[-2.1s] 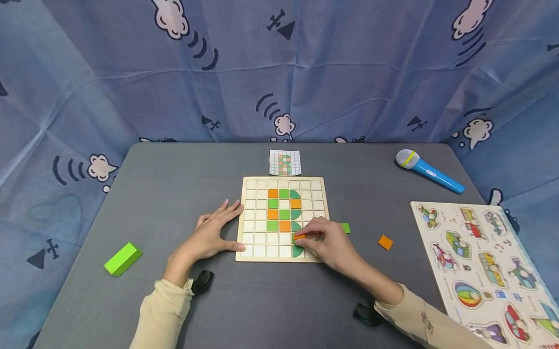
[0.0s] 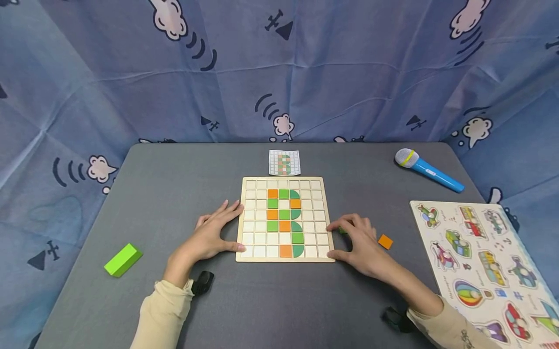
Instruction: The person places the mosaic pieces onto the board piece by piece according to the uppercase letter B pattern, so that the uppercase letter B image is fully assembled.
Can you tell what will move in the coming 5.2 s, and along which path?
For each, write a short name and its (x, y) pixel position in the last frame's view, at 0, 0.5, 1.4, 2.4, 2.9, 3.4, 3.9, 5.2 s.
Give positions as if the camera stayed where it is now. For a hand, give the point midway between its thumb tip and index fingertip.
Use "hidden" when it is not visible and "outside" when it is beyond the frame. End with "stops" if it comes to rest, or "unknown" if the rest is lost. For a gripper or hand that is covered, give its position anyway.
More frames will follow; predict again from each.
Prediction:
green square mosaic tile: (342, 231) (353, 228) (352, 230) (284, 243) (272, 251) stops
orange square mosaic tile: (385, 241) (385, 241) (385, 241) (385, 241) (385, 241) (385, 241) (385, 241) (356, 235)
right hand: (335, 241) (364, 233) (356, 231) (294, 243) (280, 250) (286, 245) (321, 231) (360, 237)

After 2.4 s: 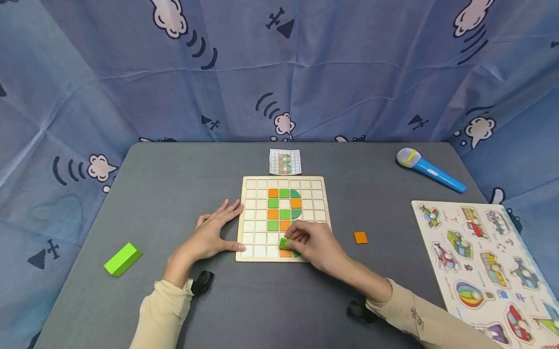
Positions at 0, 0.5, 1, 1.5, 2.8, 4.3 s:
green square mosaic tile: (285, 243) (272, 251) stops
orange square mosaic tile: (361, 238) (361, 238) (361, 238) (361, 238) (358, 237) (273, 235)
right hand: (294, 243) (280, 250) (287, 245) (322, 231) (360, 237) (283, 233)

